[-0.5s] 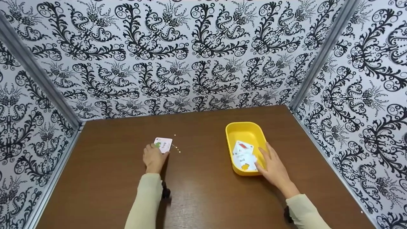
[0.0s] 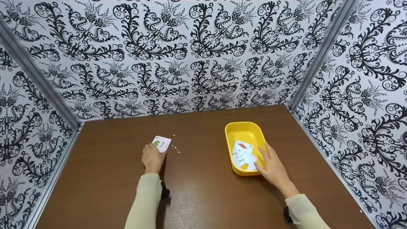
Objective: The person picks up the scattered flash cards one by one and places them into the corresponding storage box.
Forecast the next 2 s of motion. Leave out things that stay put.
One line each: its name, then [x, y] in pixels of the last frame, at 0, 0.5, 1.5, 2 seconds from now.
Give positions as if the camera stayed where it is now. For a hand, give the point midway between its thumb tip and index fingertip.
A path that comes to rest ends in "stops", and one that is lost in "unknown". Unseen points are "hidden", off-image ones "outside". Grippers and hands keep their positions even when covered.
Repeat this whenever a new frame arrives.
white flash card with green picture: [162, 144] [162, 144] [192, 139] [222, 141]
left hand: [160, 152] [160, 153] [188, 146] [216, 148]

